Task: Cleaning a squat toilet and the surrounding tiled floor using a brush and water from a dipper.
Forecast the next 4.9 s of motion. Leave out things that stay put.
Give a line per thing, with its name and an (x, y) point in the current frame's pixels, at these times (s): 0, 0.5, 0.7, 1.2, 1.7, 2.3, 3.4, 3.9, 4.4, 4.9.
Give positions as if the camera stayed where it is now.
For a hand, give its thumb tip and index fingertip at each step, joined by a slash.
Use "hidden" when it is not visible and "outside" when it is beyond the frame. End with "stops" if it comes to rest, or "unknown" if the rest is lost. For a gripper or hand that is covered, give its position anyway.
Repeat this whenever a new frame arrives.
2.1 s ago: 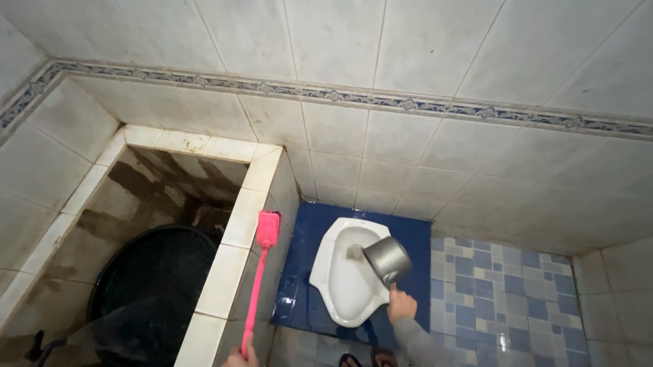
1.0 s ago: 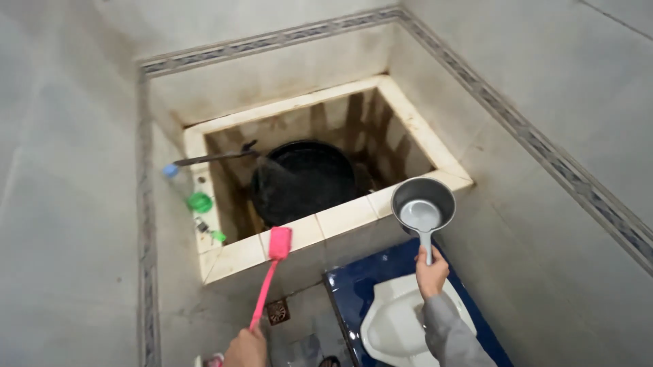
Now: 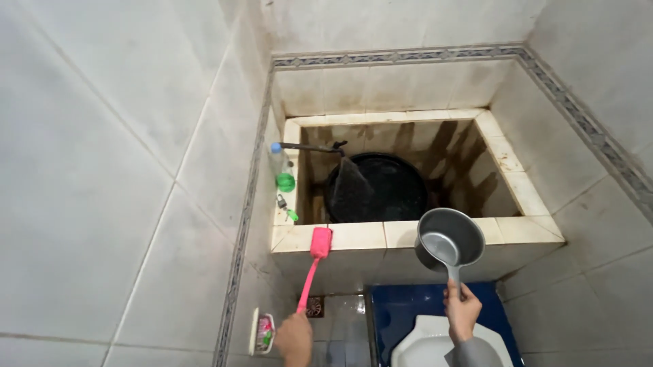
pink long-handled scrub brush: (315, 263) (305, 259) (282, 257) (310, 256) (329, 254) (287, 261) (287, 263) (290, 261) (283, 249) (287, 252)
gray plastic water dipper: (450, 242) (421, 230) (422, 229) (427, 233) (431, 236) (447, 245) (442, 246) (441, 249) (439, 252) (436, 251)
left hand: (303, 310)/(298, 327) (292, 299)/(290, 316) (275, 297)/(276, 309) (291, 295)/(290, 305) (311, 291)/(307, 302) (290, 306)/(281, 290) (284, 308)/(283, 307) (284, 300)/(284, 305) (280, 284)/(281, 287) (285, 289)/(286, 294)
right hand: (451, 279)/(446, 287) (429, 264)/(425, 268) (429, 263)/(425, 268) (433, 266)/(429, 278) (437, 269)/(432, 276) (451, 279)/(445, 291) (448, 281)/(444, 283) (446, 283)/(441, 287) stops

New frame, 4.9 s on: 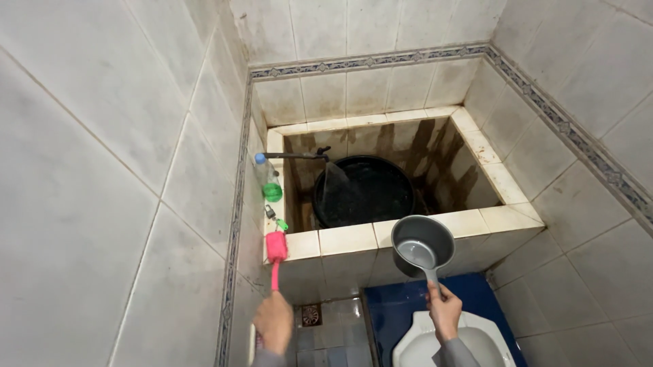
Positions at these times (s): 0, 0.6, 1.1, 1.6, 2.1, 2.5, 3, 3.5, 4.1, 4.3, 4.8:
pink long-handled scrub brush: (276, 262) (324, 260) (305, 259) (290, 260) (369, 251) (300, 259) (345, 258) (290, 261) (406, 244) (448, 232) (452, 238)
gray plastic water dipper: (422, 248) (420, 249) (433, 251) (441, 256) (443, 258) (442, 257) (436, 257) (451, 256) (545, 293) (564, 306) (546, 324)
left hand: (277, 300)/(279, 304) (313, 301)/(314, 295) (303, 294)/(304, 297) (290, 293)/(290, 297) (358, 283)/(360, 283) (290, 287)/(289, 293) (333, 292)/(335, 292) (275, 294)/(277, 299) (374, 260)/(370, 256) (412, 242)/(410, 239) (413, 251)/(417, 243)
right hand: (431, 281)/(426, 285) (430, 282)/(425, 286) (440, 285)/(436, 289) (448, 290)/(443, 302) (450, 293)/(446, 304) (449, 291)/(444, 298) (444, 291)/(438, 297) (458, 290)/(455, 293) (544, 329)/(537, 339) (553, 343)/(551, 346) (526, 351)/(512, 351)

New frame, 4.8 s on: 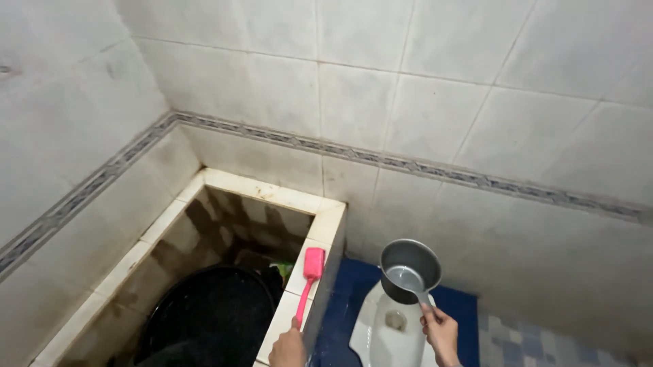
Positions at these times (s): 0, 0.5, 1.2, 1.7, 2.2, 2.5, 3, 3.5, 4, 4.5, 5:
pink long-handled scrub brush: (309, 283) (322, 224) (314, 230) (322, 220) (317, 232) (313, 235) (309, 220) (320, 266) (301, 262) (323, 221) (304, 258)
gray plastic water dipper: (410, 272) (445, 293) (453, 293) (447, 293) (453, 291) (451, 291) (454, 291) (457, 288) (437, 272) (440, 272) (431, 260)
left hand: (300, 333)/(294, 320) (311, 251)/(311, 250) (298, 261)/(300, 264) (299, 245)/(303, 245) (299, 253)/(299, 258) (294, 261)/(296, 267) (292, 243)/(292, 247) (293, 287)/(297, 289) (283, 298)/(285, 297) (309, 242)/(306, 247) (289, 288)/(291, 273)
right hand: (424, 304)/(420, 314) (453, 334)/(450, 334) (459, 333)/(457, 334) (453, 331)/(453, 333) (457, 329)/(453, 331) (458, 328)/(455, 329) (459, 328)/(453, 331) (463, 325)/(462, 328) (444, 308)/(439, 313) (448, 308)/(441, 315) (440, 297)/(434, 300)

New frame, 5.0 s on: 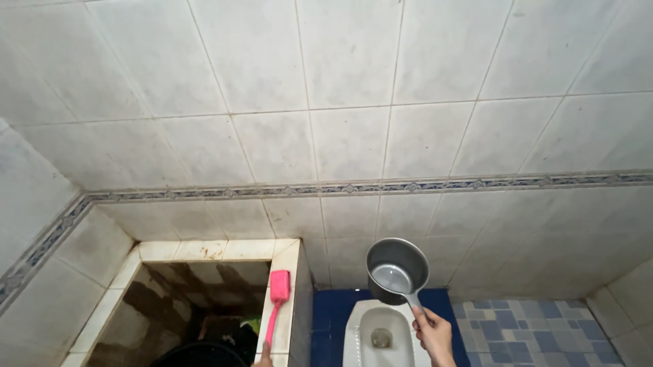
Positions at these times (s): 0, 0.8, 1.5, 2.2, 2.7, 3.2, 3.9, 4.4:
pink long-handled scrub brush: (278, 305) (288, 282) (282, 290) (282, 314) (282, 287) (274, 266) (285, 264) (282, 306)
gray plastic water dipper: (397, 272) (404, 273) (411, 280) (408, 290) (401, 293) (401, 294) (400, 293) (413, 285)
left hand: (269, 343)/(268, 325) (277, 309)/(278, 321) (274, 341)/(272, 323) (273, 366)/(273, 353) (274, 333)/(273, 315) (267, 302)/(268, 297) (273, 293)/(274, 296) (262, 352)/(267, 339)
right hand: (414, 308)/(410, 312) (421, 308)/(421, 308) (429, 316)/(429, 318) (426, 326)/(429, 329) (418, 330)/(416, 331) (421, 332)/(419, 332) (420, 331)/(416, 334) (430, 323)/(426, 331)

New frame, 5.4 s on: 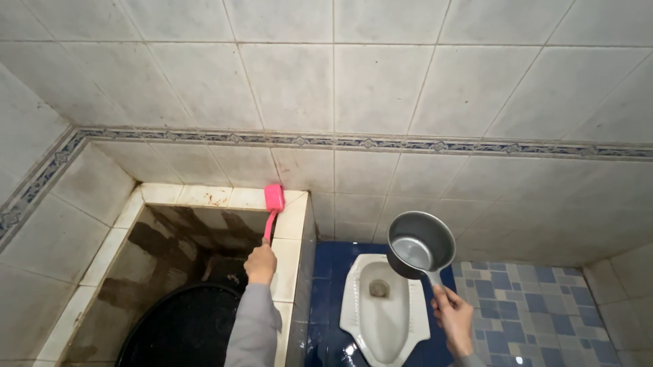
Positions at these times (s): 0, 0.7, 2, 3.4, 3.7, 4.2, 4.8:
pink long-handled scrub brush: (272, 214) (290, 218) (295, 269) (274, 353) (288, 320) (268, 354) (279, 271)
gray plastic water dipper: (420, 247) (418, 249) (408, 258) (403, 261) (397, 266) (401, 263) (390, 261)
left hand: (264, 251)/(265, 245) (278, 243)/(276, 255) (269, 316)/(276, 298) outside outside outside (260, 324)/(263, 317)
right hand: (435, 286)/(433, 285) (432, 288)/(429, 288) (423, 296)/(420, 298) (425, 299)/(421, 310) (422, 303)/(416, 310) (422, 301)/(420, 308) (406, 301)/(403, 308)

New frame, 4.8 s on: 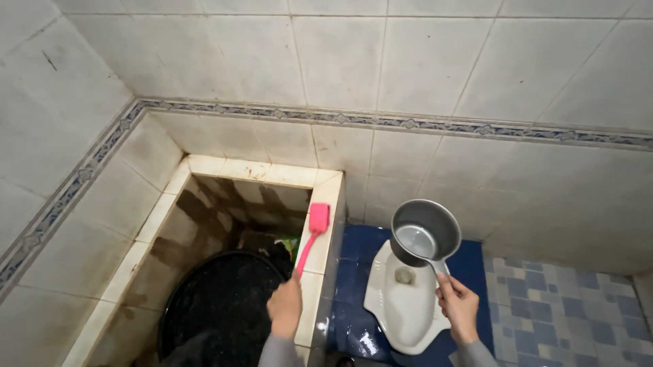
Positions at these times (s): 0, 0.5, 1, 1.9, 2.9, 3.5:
pink long-handled scrub brush: (313, 238) (311, 242) (299, 252) (320, 218) (292, 182) (282, 181)
gray plastic water dipper: (425, 234) (424, 236) (435, 243) (424, 243) (405, 244) (408, 240)
left hand: (293, 284)/(296, 278) (290, 288)/(290, 276) (281, 312)/(276, 293) (299, 260)/(292, 267) (263, 202)/(265, 205) (262, 202)/(263, 209)
right hand: (440, 274)/(436, 281) (437, 276)/(432, 289) (444, 285)/(440, 287) (433, 284)/(429, 290) (416, 281)/(415, 285) (418, 278)/(419, 283)

